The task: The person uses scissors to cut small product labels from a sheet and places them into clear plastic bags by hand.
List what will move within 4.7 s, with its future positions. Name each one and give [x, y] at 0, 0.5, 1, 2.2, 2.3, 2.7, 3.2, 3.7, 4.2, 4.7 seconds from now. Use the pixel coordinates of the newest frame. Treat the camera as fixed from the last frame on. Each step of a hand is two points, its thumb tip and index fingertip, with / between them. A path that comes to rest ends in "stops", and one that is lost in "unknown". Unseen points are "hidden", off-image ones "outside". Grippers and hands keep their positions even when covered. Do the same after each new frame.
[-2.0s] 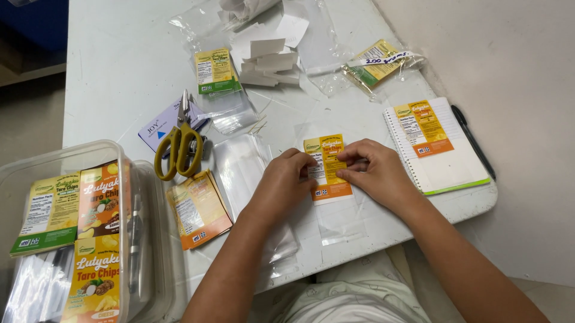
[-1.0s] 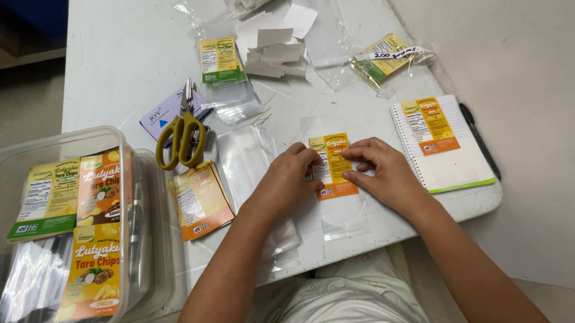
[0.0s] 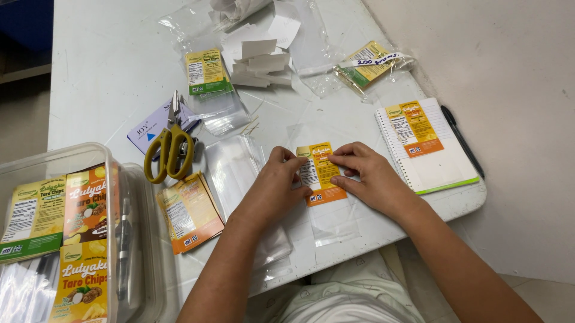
orange and yellow product label: [322, 174] [321, 174] [323, 178] [320, 158] [317, 162] [306, 166] [318, 178] [311, 176] [308, 178] [402, 122]
clear plastic bag: [325, 187] [325, 187] [325, 187] [325, 187] [325, 187] [325, 187] [322, 189] [318, 190] [318, 193] [407, 136]
white label backing paper: hidden hidden hidden [329, 172] [333, 196] [343, 239] [212, 20] [229, 9] stops
left hand: [308, 192]/[304, 161] [308, 192]/[303, 163] [307, 194]/[304, 166] [314, 198]/[317, 194] [316, 216]/[322, 213] [300, 222]/[310, 220] [192, 35]/[199, 24] [224, 74]/[214, 52] [197, 221]/[171, 192] [205, 219]/[188, 199]
right hand: [334, 181]/[329, 157] [333, 180]/[327, 160] [305, 151]/[307, 137] [309, 165]/[306, 152] [307, 163]/[307, 150] [301, 191]/[295, 153] [321, 191]/[322, 137] [307, 198]/[314, 128] [304, 202]/[309, 133] [413, 120]/[423, 86]

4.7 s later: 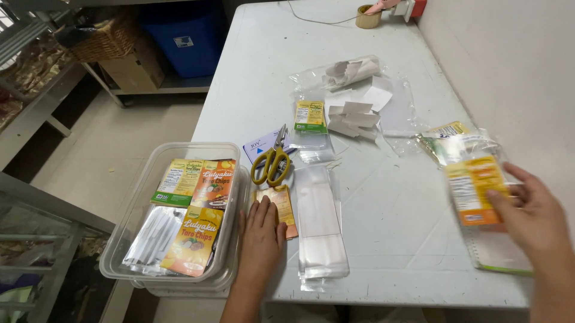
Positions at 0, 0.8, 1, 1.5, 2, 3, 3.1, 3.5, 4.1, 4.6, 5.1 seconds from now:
orange and yellow product label: [478, 191] [493, 209] stops
clear plastic bag: [482, 205] [496, 221] stops
yellow-handled scissors: [274, 157] [274, 157] [274, 157] [274, 157] [274, 157] [274, 157] [274, 157] [274, 157] [278, 151] [309, 128] [352, 172]
orange and yellow product label: [279, 211] [279, 211] [279, 211] [279, 211] [280, 209] [399, 238] [396, 242] [401, 198] [382, 138] [394, 134] [407, 130]
clear plastic bag: [320, 224] [320, 224] [320, 224] [318, 223] [358, 217] [381, 221] stops
left hand: [282, 224]/[274, 203] [284, 233]/[284, 217] [281, 234]/[286, 222] [276, 235]/[285, 224] [272, 237]/[286, 219] [361, 215]/[361, 197] [369, 214]/[370, 202] [354, 190]/[353, 191] [273, 162]/[268, 158] [308, 153]/[295, 129] [359, 187]/[346, 155]
right hand: [491, 193]/[505, 167] [321, 279]/[318, 239] [320, 278]/[318, 246] [336, 265]/[320, 253] [393, 249]/[371, 231] [398, 208]/[381, 213] [395, 211]/[379, 217] [388, 219]/[377, 196] [363, 141]/[365, 143] [369, 140]/[370, 142] [381, 139]/[381, 139]

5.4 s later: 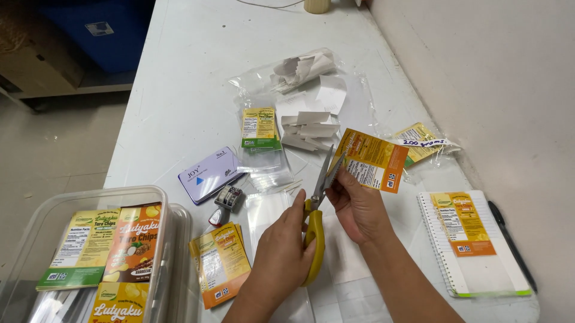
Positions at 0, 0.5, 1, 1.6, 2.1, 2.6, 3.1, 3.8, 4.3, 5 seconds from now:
yellow-handled scissors: [315, 211] [313, 210] [312, 210] [311, 210] [310, 210] [310, 210] [311, 209] [305, 205] stops
orange and yellow product label: [369, 161] [368, 162] [368, 163] [367, 164] [367, 163] [367, 164] [365, 164] [353, 172] stops
right hand: [339, 169]/[343, 154] [337, 171]/[343, 155] [337, 171]/[341, 158] [334, 172]/[340, 159] [335, 171]/[337, 162] [335, 171]/[338, 160] [334, 171]/[338, 160] [319, 181]/[324, 163] stops

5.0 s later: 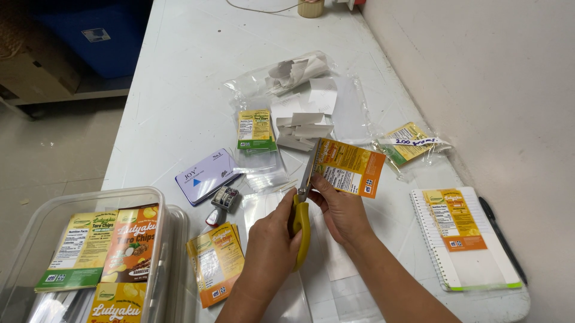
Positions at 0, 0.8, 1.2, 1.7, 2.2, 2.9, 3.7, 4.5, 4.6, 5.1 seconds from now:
yellow-handled scissors: [301, 202] [301, 200] [232, 190] [212, 181] [209, 188] stops
orange and yellow product label: [347, 169] [343, 169] [338, 168] [325, 170] [307, 186] [367, 267] [368, 263] [368, 261] [369, 263] [370, 267]
left hand: [301, 230]/[293, 189] [299, 228]/[301, 191] [237, 196]/[214, 180] [210, 193]/[204, 183] [271, 192]/[278, 184] [336, 237]/[341, 237] [338, 241]/[338, 241] [337, 244]/[337, 245] [337, 244]/[337, 247] [335, 246]/[338, 251]
right hand: [314, 177]/[322, 159] [311, 178]/[317, 163] [314, 173]/[314, 169] [310, 177]/[306, 179] [323, 186]/[355, 141] [340, 236]/[343, 232] [341, 240]/[342, 234] [344, 245]/[344, 241] [344, 246]/[343, 241] [343, 250]/[342, 243]

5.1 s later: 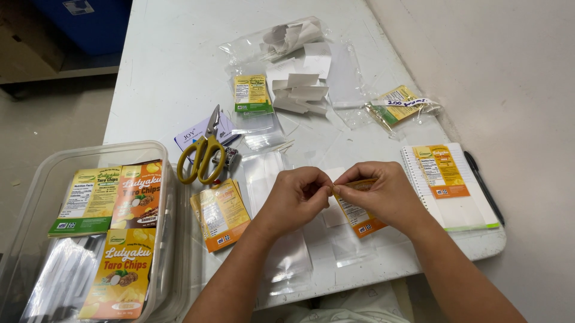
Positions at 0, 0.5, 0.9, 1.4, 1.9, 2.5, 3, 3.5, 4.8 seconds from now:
orange and yellow product label: [360, 207] [362, 208] [359, 204] [356, 204] [360, 208] [360, 210] [337, 178] [318, 165] [340, 187]
left hand: [328, 190]/[331, 194] [331, 192]/[333, 193] [329, 189]/[330, 188] [327, 187]/[331, 187] [329, 188]/[332, 192] [330, 191]/[333, 195] [321, 183]/[323, 187] [317, 180]/[321, 180] [324, 177]/[332, 170]
right hand: [336, 194]/[335, 188] [336, 193]/[338, 188] [338, 189]/[338, 184] [335, 186]/[336, 183] [337, 192]/[336, 188] [336, 194]/[336, 189] [335, 178]/[364, 135] [338, 175]/[337, 170] [338, 176]/[340, 168]

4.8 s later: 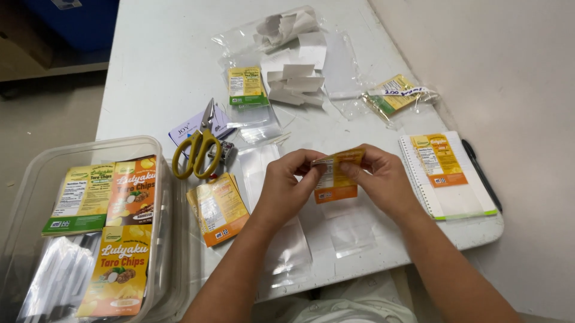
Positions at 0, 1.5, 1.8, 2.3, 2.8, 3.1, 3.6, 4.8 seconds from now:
orange and yellow product label: [337, 177] [336, 186] [336, 186] [337, 187] [338, 187] [337, 188] [334, 189] [337, 168]
left hand: [321, 167]/[329, 160] [318, 201]/[321, 186] [319, 201]/[321, 185] [319, 199]/[321, 175] [321, 199]/[320, 173] [321, 200]/[320, 175] [318, 201]/[319, 178] [321, 188]/[320, 186]
right hand: [335, 166]/[337, 158] [347, 192]/[346, 176] [346, 191]/[344, 174] [347, 191]/[343, 173] [347, 190]/[344, 172] [347, 191]/[344, 173] [343, 183]/[327, 170] [325, 171]/[325, 167]

